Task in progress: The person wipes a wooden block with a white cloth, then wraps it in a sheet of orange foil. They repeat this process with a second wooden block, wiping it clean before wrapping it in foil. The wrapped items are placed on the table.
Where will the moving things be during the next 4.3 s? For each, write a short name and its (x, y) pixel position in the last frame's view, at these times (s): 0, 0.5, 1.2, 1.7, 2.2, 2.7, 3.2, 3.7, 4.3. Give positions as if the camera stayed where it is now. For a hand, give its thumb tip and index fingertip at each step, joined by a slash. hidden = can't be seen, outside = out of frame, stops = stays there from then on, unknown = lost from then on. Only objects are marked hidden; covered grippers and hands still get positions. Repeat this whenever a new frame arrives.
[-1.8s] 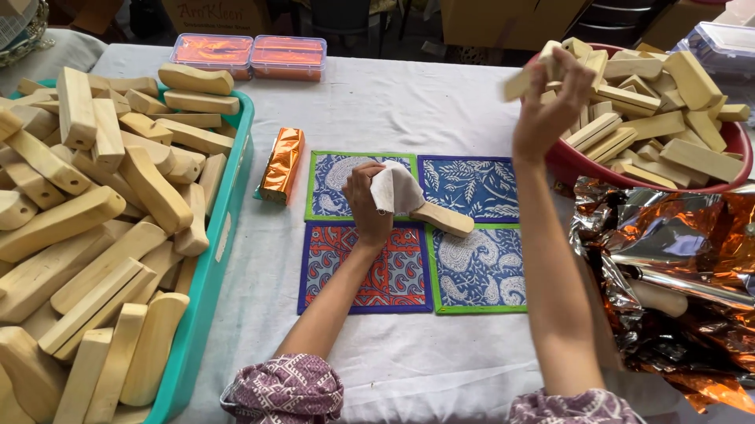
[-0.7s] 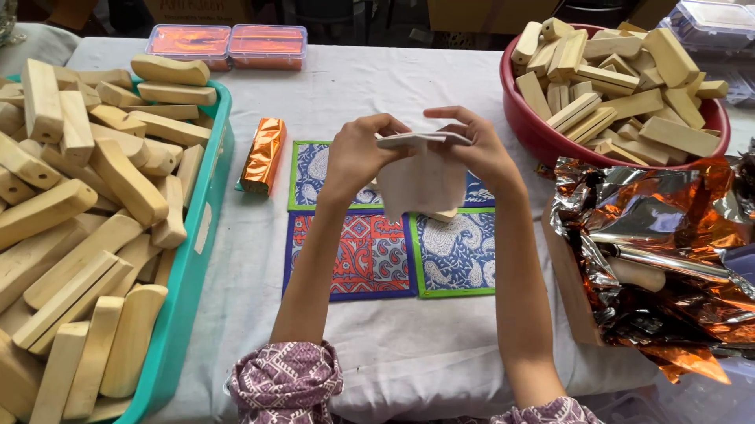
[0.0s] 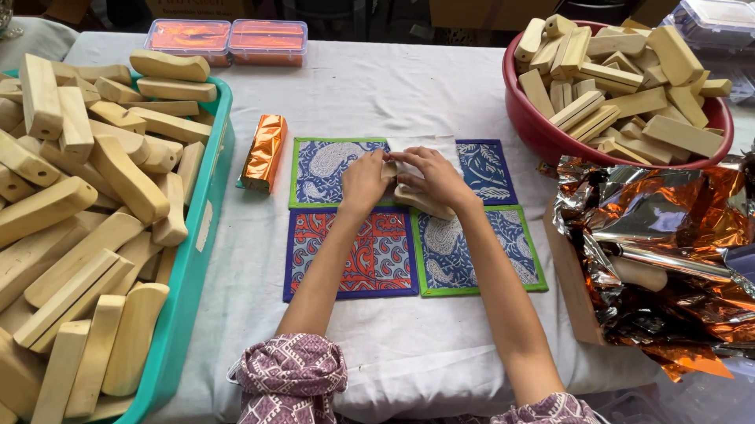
white cloth: (427, 155) (449, 125) (448, 133) (468, 124) (435, 143) (495, 104) (417, 156) (491, 114) (423, 153)
wooden block: (389, 171) (409, 112) (447, 89) (471, 140) (412, 99) (487, 141) (405, 100) (479, 149) (424, 91)
left hand: (390, 177)/(382, 158) (398, 125)/(369, 112) (429, 124)/(426, 102) (471, 171)/(450, 137) (435, 151)/(380, 75) (469, 171)/(472, 141) (419, 139)/(390, 80) (462, 179)/(468, 141) (402, 138)/(401, 91)
right hand: (399, 181)/(391, 154) (485, 105)/(472, 96) (474, 102)/(459, 77) (512, 91)/(478, 90) (436, 110)/(429, 91) (522, 87)/(497, 87) (420, 121)/(413, 109) (504, 95)/(496, 88) (425, 118)/(425, 106)

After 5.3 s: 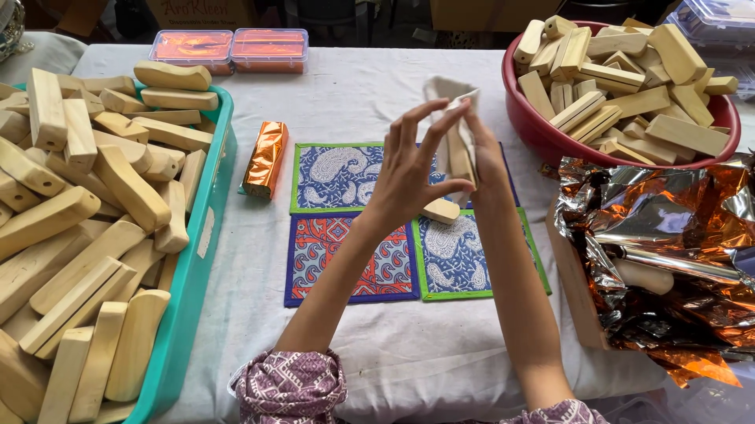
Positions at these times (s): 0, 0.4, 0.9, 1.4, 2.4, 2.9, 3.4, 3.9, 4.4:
white cloth: (453, 104) (429, 162) (492, 116) (438, 145) (483, 103) (442, 132) (474, 127) (448, 127) (421, 137)
wooden block: (459, 153) (397, 102) (475, 148) (426, 101) (475, 153) (455, 80) (444, 122) (443, 120) (401, 135)
left hand: (475, 193)/(460, 107) (431, 145)/(390, 71) (452, 167)/(457, 123) (429, 159)/(418, 89) (465, 187)/(450, 105) (442, 158)/(374, 83) (431, 144)/(405, 86) (451, 177)/(414, 90) (396, 162)/(407, 121)
right hand: (476, 106)/(453, 106) (427, 121)/(415, 107) (509, 96)/(497, 84) (440, 117)/(430, 107) (512, 91)/(485, 87) (448, 106)/(457, 80) (481, 104)/(468, 111) (450, 108)/(437, 101) (426, 123)/(418, 134)

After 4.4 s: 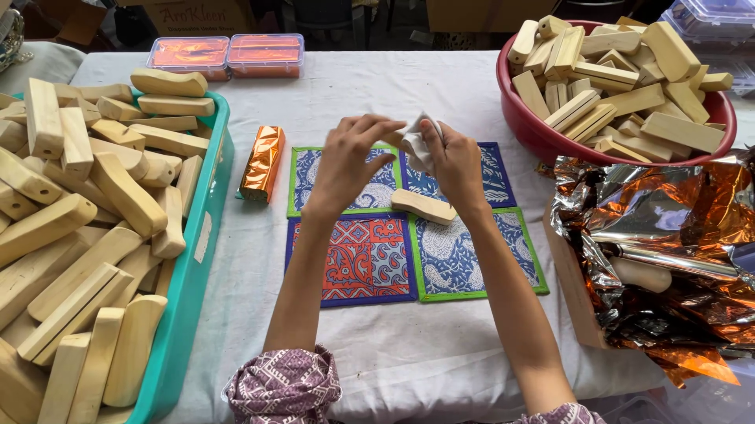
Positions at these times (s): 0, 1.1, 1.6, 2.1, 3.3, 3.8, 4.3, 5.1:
white cloth: (419, 138) (461, 125) (456, 126) (463, 126) (432, 134) (498, 104) (405, 149) (453, 121)
wooden block: (396, 137) (404, 220) (394, 233) stops
wooden block: (422, 206) (422, 206) (421, 212) (418, 181) (389, 116) (472, 158) (375, 110) (461, 92)
left hand: (394, 164)/(404, 123) (412, 204)/(422, 190) (409, 226)/(405, 203) (411, 184)/(408, 160) (423, 161)/(411, 97) (463, 191)/(469, 149) (408, 140)/(371, 81) (442, 162)/(435, 123)
right hand: (423, 125)/(416, 135) (467, 105)/(462, 119) (460, 109)/(455, 120) (474, 104)/(466, 113) (434, 118)/(423, 117) (523, 90)/(497, 80) (412, 128)/(400, 124) (474, 106)/(450, 100)

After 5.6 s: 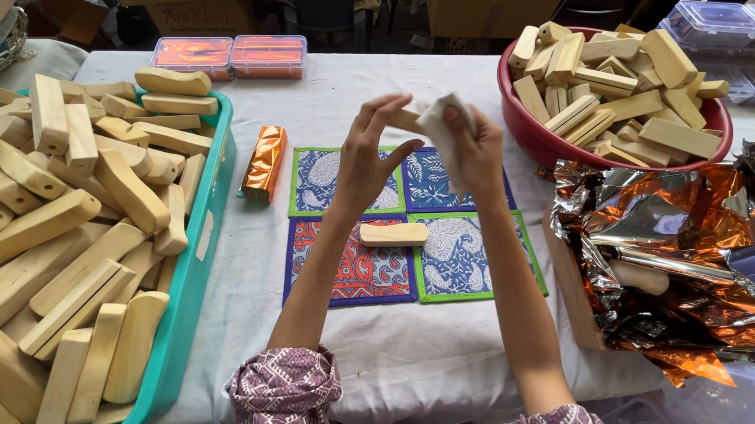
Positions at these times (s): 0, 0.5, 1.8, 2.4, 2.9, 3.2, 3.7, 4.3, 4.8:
white cloth: (445, 132) (463, 118) (491, 114) (418, 145) (470, 127) (537, 107) (585, 126) (575, 123) (575, 123)
wooden block: (407, 120) (446, 169) (474, 146) (388, 98) (417, 126) (398, 115) (400, 120) (395, 121) (387, 119)
left hand: (422, 147)/(407, 95) (450, 177)/(454, 137) (463, 175)/(460, 146) (427, 149)/(348, 90) (418, 131)/(395, 88) (404, 120)/(374, 78) (408, 125)/(380, 83) (405, 125)/(376, 85) (394, 122)/(365, 82)
right hand: (454, 114)/(441, 117) (482, 104)/(471, 92) (512, 102)/(491, 93) (423, 125)/(419, 105) (482, 101)/(480, 91) (546, 101)/(569, 73) (510, 133)/(559, 111) (460, 154)/(485, 117) (390, 255)/(379, 226)

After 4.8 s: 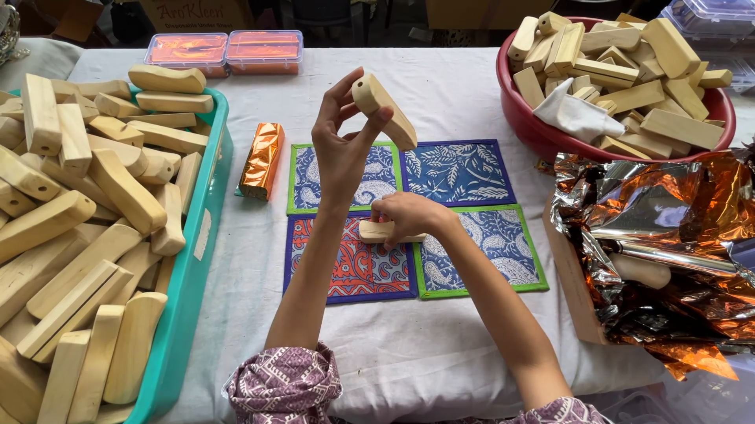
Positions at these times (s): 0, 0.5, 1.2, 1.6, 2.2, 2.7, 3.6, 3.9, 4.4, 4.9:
wooden block: (389, 232) (420, 169) (453, 113) (470, 120) (451, 135) (471, 120) (429, 163) (419, 192) stops
wooden block: (385, 112) (386, 90) (397, 79) (379, 80) (440, 103) (400, 85) (425, 149) (416, 180) stops
left hand: (392, 115)/(362, 74) (385, 112)/(352, 64) (359, 102)/(363, 102) (362, 108)/(380, 107) (442, 138)/(424, 113) (403, 118)/(394, 106) (412, 173)/(396, 133) (402, 196)/(397, 156) (395, 199)/(395, 173) (393, 197)/(392, 172)
right hand: (390, 250)/(378, 221) (416, 187)/(410, 158) (477, 110)/(467, 74) (503, 92)/(470, 96) (470, 100)/(434, 85) (492, 94)/(471, 76) (441, 159)/(438, 128) (437, 193)/(432, 168) stops

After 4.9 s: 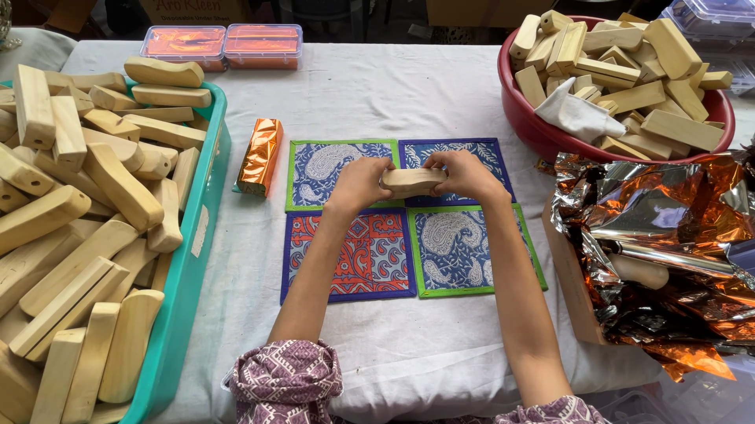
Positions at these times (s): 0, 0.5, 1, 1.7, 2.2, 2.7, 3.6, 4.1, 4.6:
orange and silver foil sheet: (652, 206) (652, 206) (652, 206) (652, 206) (652, 206) (652, 206) (640, 216) (637, 211) (643, 203)
left hand: (390, 195)/(390, 170) (383, 198)/(383, 173) (390, 202)/(390, 176) (394, 203)/(393, 171) (394, 206)/(395, 171) (397, 206)/(394, 168) (412, 187)/(392, 166) stops
right hand: (434, 196)/(425, 169) (426, 198)/(418, 170) (431, 201)/(422, 172) (431, 202)/(422, 172) (431, 199)/(419, 172) (422, 193)/(419, 164) (605, 178)/(631, 144) (631, 178)/(660, 144) (633, 173)/(668, 134)

